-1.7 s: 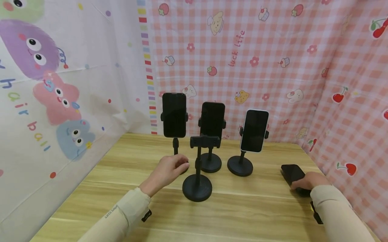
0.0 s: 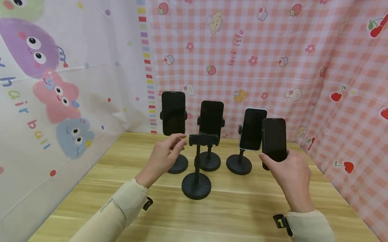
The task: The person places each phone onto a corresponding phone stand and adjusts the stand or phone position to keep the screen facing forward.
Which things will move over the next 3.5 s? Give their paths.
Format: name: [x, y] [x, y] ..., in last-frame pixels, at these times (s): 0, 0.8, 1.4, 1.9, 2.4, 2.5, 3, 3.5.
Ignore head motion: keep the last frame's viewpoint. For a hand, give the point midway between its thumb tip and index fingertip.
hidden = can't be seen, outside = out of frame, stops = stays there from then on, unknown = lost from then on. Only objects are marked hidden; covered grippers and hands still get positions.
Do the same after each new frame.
black smartphone: [275, 143] [218, 136] [208, 138] [209, 139] [210, 137] stops
left hand: [186, 140] [192, 139] [197, 142] [199, 142] [200, 143] [199, 143] [197, 144] [201, 145]
right hand: [264, 155] [216, 149] [206, 149] [208, 150] [208, 149] [208, 147] [209, 147] [206, 143]

